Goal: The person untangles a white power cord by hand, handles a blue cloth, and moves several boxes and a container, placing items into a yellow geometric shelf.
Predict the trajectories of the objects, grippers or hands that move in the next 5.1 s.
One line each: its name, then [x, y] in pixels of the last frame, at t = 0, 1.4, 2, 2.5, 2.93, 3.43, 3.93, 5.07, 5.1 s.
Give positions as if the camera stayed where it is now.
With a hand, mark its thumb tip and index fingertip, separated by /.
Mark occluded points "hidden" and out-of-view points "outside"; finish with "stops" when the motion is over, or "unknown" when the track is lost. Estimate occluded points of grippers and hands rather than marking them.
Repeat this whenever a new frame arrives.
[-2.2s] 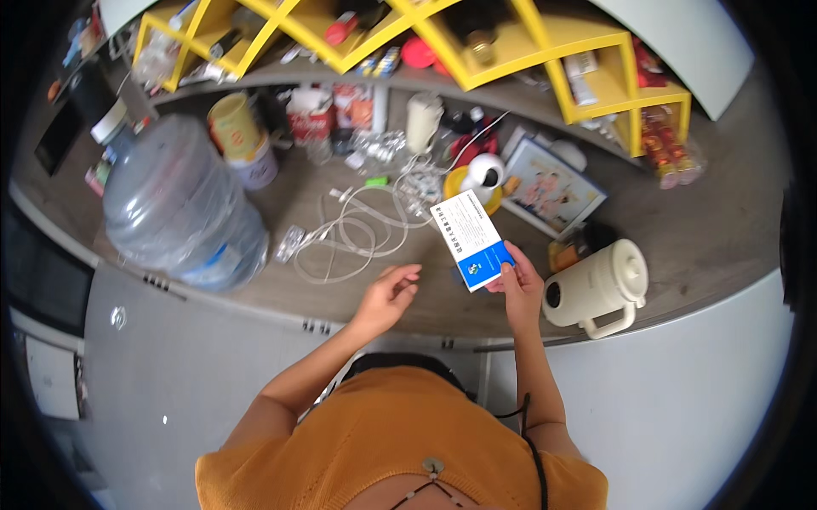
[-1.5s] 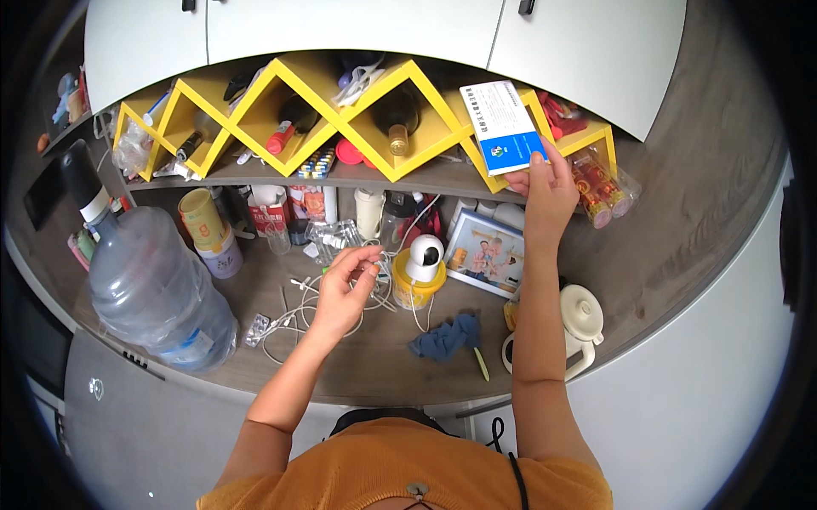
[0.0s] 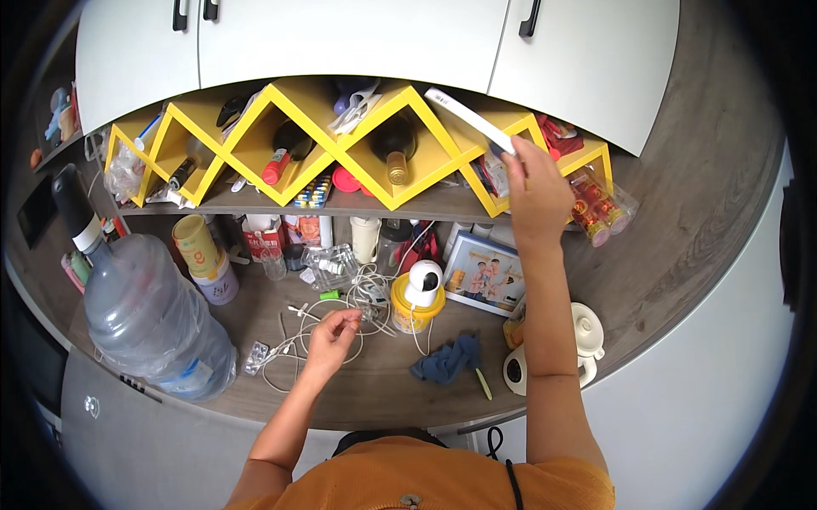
white and blue medicine box: [470, 120] [419, 229] [434, 267] [510, 153] [496, 133] [471, 130] stops
white power cord: [294, 354] [294, 354] [294, 354] [294, 354] [294, 354] [294, 354] [294, 354] [306, 369] [305, 367]
left hand: [354, 324]/[359, 314] [395, 276]/[398, 266] [388, 254]/[395, 246] [373, 226]/[376, 208] [370, 244]/[376, 234] [365, 266]/[371, 258] [317, 338]/[321, 333] [274, 375]/[269, 365] [276, 375]/[271, 365]
right hand: [509, 157]/[518, 142] [430, 285]/[461, 239] [481, 271]/[490, 209] [531, 189]/[562, 153] [510, 154]/[548, 129] [474, 149]/[506, 121] [410, 274]/[408, 259] [349, 372]/[352, 368] [350, 370]/[353, 366]

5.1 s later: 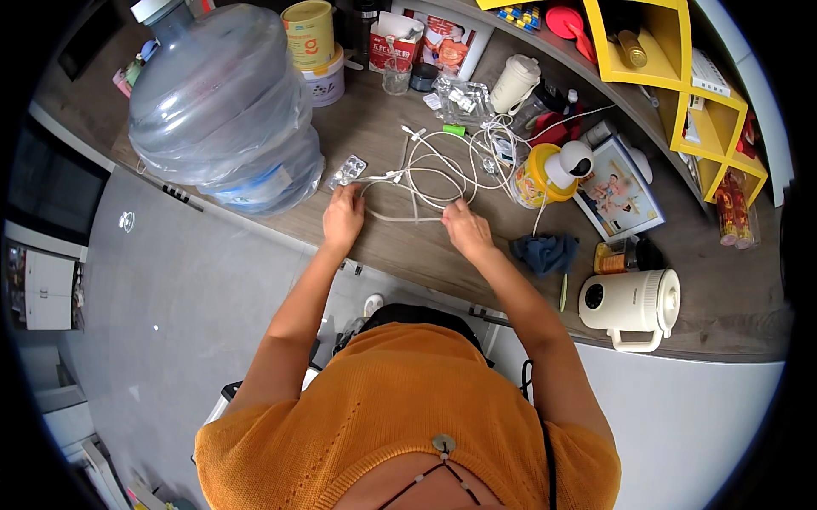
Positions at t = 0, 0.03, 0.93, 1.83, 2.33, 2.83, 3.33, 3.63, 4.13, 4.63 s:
white power cord: [415, 204] [415, 202] [512, 152] [539, 192] [551, 207] [540, 194] [525, 184] [486, 173] [522, 206] [513, 241]
left hand: [359, 199]/[356, 186] [362, 199]/[359, 186] [417, 201]/[412, 183] [497, 213]/[492, 195] [528, 150]/[543, 141] [505, 111]/[528, 96] [522, 148]/[536, 149] [457, 78]/[477, 85] [513, 241]/[490, 194] [494, 266]/[486, 271]
right hand: [445, 220]/[449, 216] [447, 217]/[452, 214] [612, 196]/[607, 192] [611, 224]/[606, 220] [557, 222]/[559, 220] [542, 216]/[542, 213] [532, 206]/[533, 203] [517, 223]/[503, 223] [544, 207]/[545, 203] [544, 222]/[539, 209]

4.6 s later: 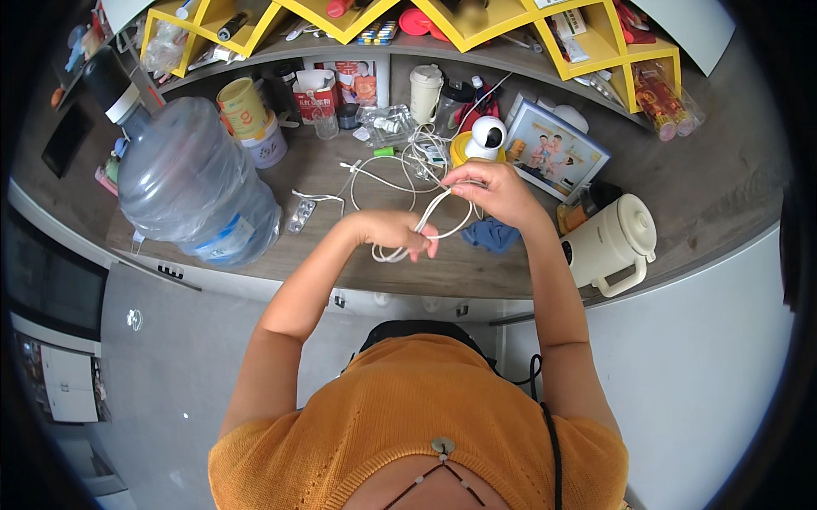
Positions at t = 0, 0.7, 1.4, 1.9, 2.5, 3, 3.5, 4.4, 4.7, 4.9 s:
white power cord: [428, 217] [429, 218] [410, 199] [467, 207] [470, 211] [424, 178] [425, 186] stops
left hand: [432, 249]/[429, 258] [445, 258]/[447, 261] [418, 215]/[418, 212] [452, 238]/[453, 228] [448, 236]/[453, 220] [422, 191]/[418, 169] [424, 186]/[428, 178] [430, 188]/[432, 185] [430, 194]/[428, 185] [430, 196]/[425, 189]
right hand: [454, 191]/[446, 183] [443, 177]/[440, 180] [439, 219]/[419, 214] [446, 176]/[436, 175] [450, 185]/[442, 175] [437, 205]/[434, 202] [433, 219]/[431, 218] [444, 196]/[441, 200] [442, 191]/[446, 205] [441, 189]/[448, 206]

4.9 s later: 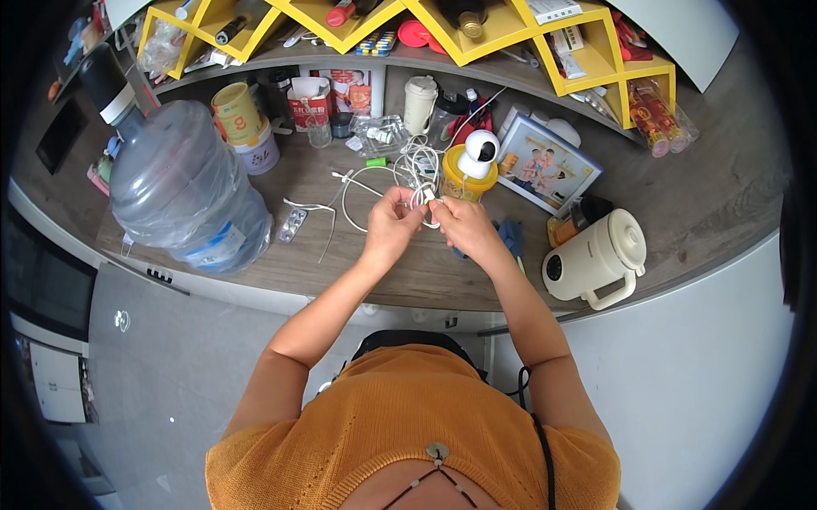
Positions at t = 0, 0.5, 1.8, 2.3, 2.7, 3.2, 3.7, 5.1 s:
white power cord: [424, 199] [426, 203] [425, 201] [429, 199] [436, 210] [452, 188] [489, 140] [579, 49]
left hand: [422, 209]/[418, 202] [426, 214]/[419, 206] [428, 210]/[420, 199] [439, 218]/[435, 210] [439, 227]/[441, 214] [436, 196]/[452, 175] [475, 137]/[496, 126] [455, 67]/[471, 68]
right hand: [434, 203]/[440, 220] [436, 205]/[444, 222] [436, 205]/[444, 206] [441, 192]/[449, 193] [473, 188]/[456, 159] [493, 201]/[479, 176] [547, 147]/[526, 148] [618, 97]/[615, 89]

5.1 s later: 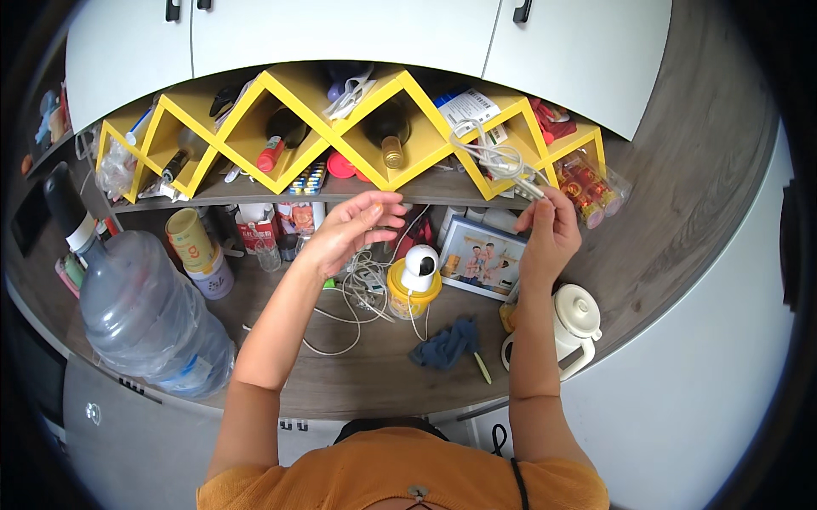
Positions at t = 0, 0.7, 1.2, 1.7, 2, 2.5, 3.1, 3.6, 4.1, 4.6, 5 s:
white power cord: [498, 158] [462, 106] stops
red lighter: hidden hidden hidden hidden hidden [426, 187] [397, 223] [361, 229] [371, 236] [354, 249] [336, 341]
small clear plastic container: hidden hidden hidden hidden hidden hidden hidden hidden [421, 187] [427, 201] [382, 346]
left hand: [380, 205]/[397, 198] [382, 251]/[398, 245] [345, 307]/[353, 305] [371, 262]/[381, 257] [372, 260]/[382, 258] [370, 255]/[372, 244] [379, 234]/[377, 224] [346, 243]/[343, 233] [357, 248]/[355, 240] [343, 259]/[339, 250] [331, 349]/[326, 344]
right hand: [541, 199]/[538, 188] [464, 153]/[468, 137] [457, 287]/[454, 281] [433, 199]/[434, 181] [407, 174]/[406, 172] [439, 201]/[434, 189] [446, 196]/[442, 181] [407, 147]/[420, 124] [420, 193]/[426, 180] [442, 216]/[431, 197] [394, 350]/[378, 340]

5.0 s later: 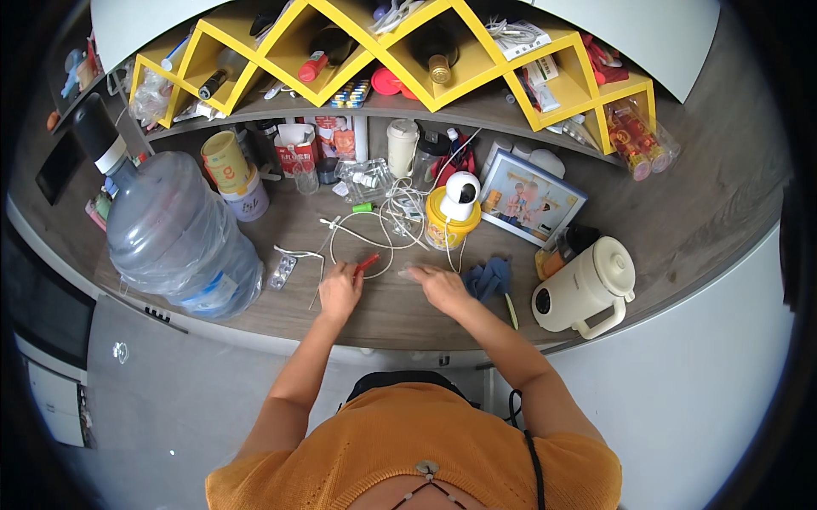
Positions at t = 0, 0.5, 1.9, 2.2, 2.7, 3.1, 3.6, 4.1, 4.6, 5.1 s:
red lighter: [366, 264] [371, 284] [366, 289] stops
small clear plastic container: [412, 273] [416, 290] stops
small clear vial: hidden hidden hidden hidden hidden hidden [509, 112] [476, 206] [441, 278] hidden
left hand: [360, 273]/[355, 267] [364, 280]/[357, 266] [402, 131]/[407, 108] [399, 131]/[407, 109] [398, 131]/[407, 108] [393, 130]/[405, 107] [389, 133]/[406, 105] [378, 197]/[386, 176] [412, 280]/[416, 271] [464, 296]/[475, 280]
right hand: [424, 280]/[410, 268] [451, 225]/[445, 217] [472, 89]/[482, 69] [465, 72]/[480, 53] [484, 105]/[489, 98] [500, 119]/[501, 116] [507, 130]/[506, 122] [470, 211]/[471, 204] [458, 289]/[461, 279] [504, 317]/[514, 308]

